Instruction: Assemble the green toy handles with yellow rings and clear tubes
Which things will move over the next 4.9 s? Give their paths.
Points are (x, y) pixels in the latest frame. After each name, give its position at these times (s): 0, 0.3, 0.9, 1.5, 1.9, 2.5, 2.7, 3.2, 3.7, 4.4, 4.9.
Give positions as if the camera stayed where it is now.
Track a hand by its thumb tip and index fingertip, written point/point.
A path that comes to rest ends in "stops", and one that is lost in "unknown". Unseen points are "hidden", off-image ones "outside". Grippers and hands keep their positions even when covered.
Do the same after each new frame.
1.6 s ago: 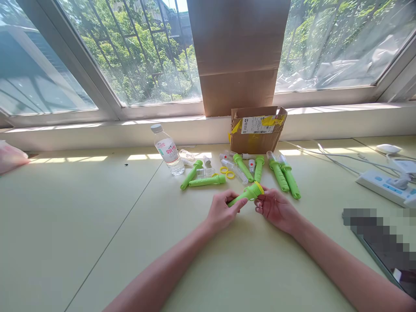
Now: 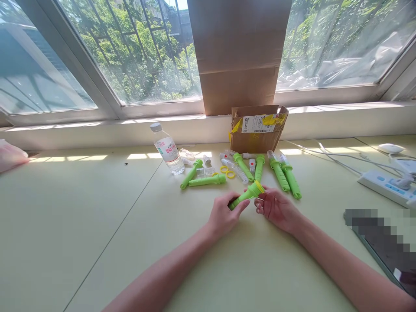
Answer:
left hand: (248, 202)/(244, 204) (247, 201)/(242, 216) (251, 204)/(244, 201) (248, 202)/(245, 209) (247, 202)/(242, 214) (251, 207)/(246, 209) (250, 206)/(246, 214) (254, 211)/(244, 206) (250, 203)/(250, 206) (253, 210)/(244, 207) (253, 207)/(244, 209)

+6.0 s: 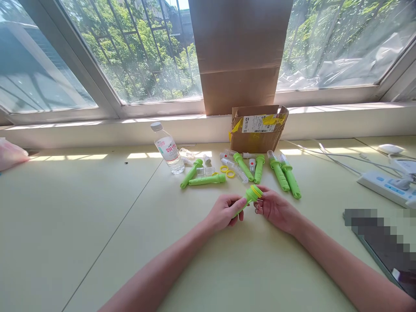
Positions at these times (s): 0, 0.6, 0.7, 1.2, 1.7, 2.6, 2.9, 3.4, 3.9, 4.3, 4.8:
left hand: (248, 199)/(249, 212) (251, 204)/(248, 204) (254, 208)/(246, 203) (246, 202)/(247, 201) (247, 202)/(244, 217) (257, 211)/(250, 207) (252, 205)/(251, 206) (251, 205)/(247, 213) (250, 204)/(252, 216) (255, 210)/(248, 206) (249, 203)/(250, 206)

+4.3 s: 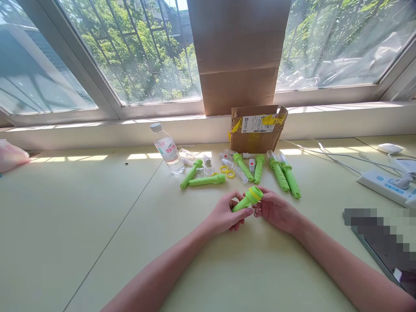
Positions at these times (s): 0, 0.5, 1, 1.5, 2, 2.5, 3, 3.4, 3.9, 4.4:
left hand: (255, 210)/(247, 206) (249, 203)/(249, 206) (249, 201)/(250, 213) (255, 208)/(248, 209) (251, 202)/(252, 211) (248, 199)/(253, 212) (254, 205)/(248, 206) (253, 203)/(251, 207) (251, 203)/(252, 214) (248, 200)/(254, 218)

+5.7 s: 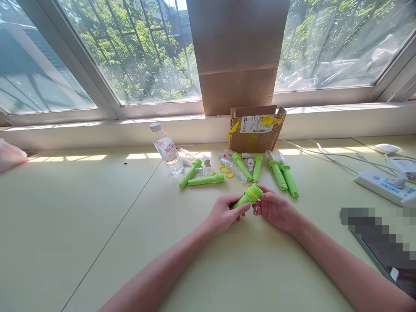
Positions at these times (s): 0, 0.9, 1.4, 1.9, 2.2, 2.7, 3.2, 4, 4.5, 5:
green toy handle: (246, 198) (246, 201) (246, 199) (248, 200) (247, 203) (246, 203) (246, 195) (246, 201) (246, 207) (247, 199)
left hand: (251, 206)/(251, 211) (256, 212)/(249, 207) (252, 207)/(252, 209) (249, 203)/(251, 213) (248, 201)/(251, 213) (249, 205)/(250, 211) (247, 198)/(245, 206) (247, 201)/(246, 215) (251, 204)/(252, 217) (251, 202)/(250, 215)

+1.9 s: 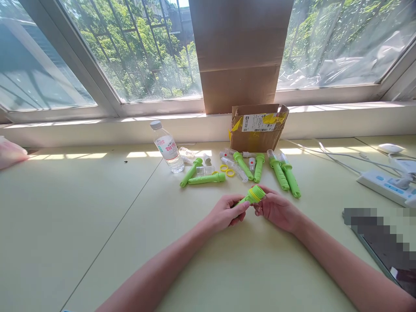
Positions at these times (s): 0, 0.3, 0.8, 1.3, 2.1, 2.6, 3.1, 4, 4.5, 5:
green toy handle: (249, 199) (248, 202) (247, 203) (247, 195) (248, 201) (247, 207) (249, 198) (255, 220) (250, 213) (235, 197)
yellow ring: (255, 195) (255, 196) (254, 196) (252, 190) (253, 195) (254, 197) (254, 194) (267, 210) (258, 199) (231, 179)
left hand: (250, 202)/(252, 212) (249, 201)/(253, 213) (251, 204)/(251, 210) (248, 198)/(246, 205) (249, 200)/(247, 214) (253, 203)/(253, 216) (253, 202)/(252, 214) (260, 210)/(265, 228) (251, 199)/(257, 216) (237, 188)/(235, 186)
right hand: (261, 197)/(253, 190) (260, 197)/(253, 189) (259, 196)/(251, 191) (259, 193)/(255, 189) (258, 198)/(252, 193) (259, 198)/(251, 194) (260, 196)/(255, 195) (253, 195)/(247, 196) (256, 193)/(249, 193) (252, 195)/(244, 190)

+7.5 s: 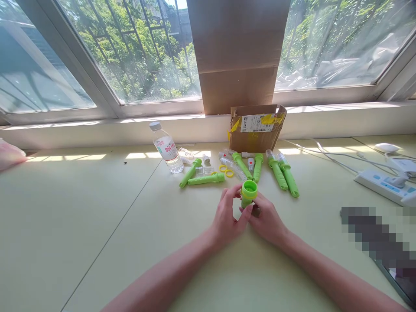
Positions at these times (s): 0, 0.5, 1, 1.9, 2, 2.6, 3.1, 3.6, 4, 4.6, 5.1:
yellow ring: (248, 194) (245, 188) (244, 186) (243, 186) (243, 187) (247, 189) (248, 190) (248, 192) (250, 192) (250, 195) (246, 189)
short clear threaded tube: (207, 161) (207, 161) (209, 160) (211, 158) (211, 157) (227, 151) (240, 160) (240, 164) (240, 166) (241, 170) (237, 164)
left hand: (248, 207)/(243, 187) (226, 179)/(227, 173) (213, 158)/(210, 152) (214, 160)/(211, 157) (216, 155)/(211, 152) (235, 152)/(231, 153) (252, 167)/(251, 160) (245, 174)/(259, 162) (244, 176)/(263, 159) (247, 180)/(262, 170) (252, 172)/(251, 164)
right hand: (245, 209)/(239, 202) (242, 203)/(243, 203) (242, 203)/(246, 206) (241, 203)/(247, 207) (241, 204)/(247, 207) (242, 206)/(244, 205) (242, 207)/(242, 204) (242, 207)/(247, 209) stops

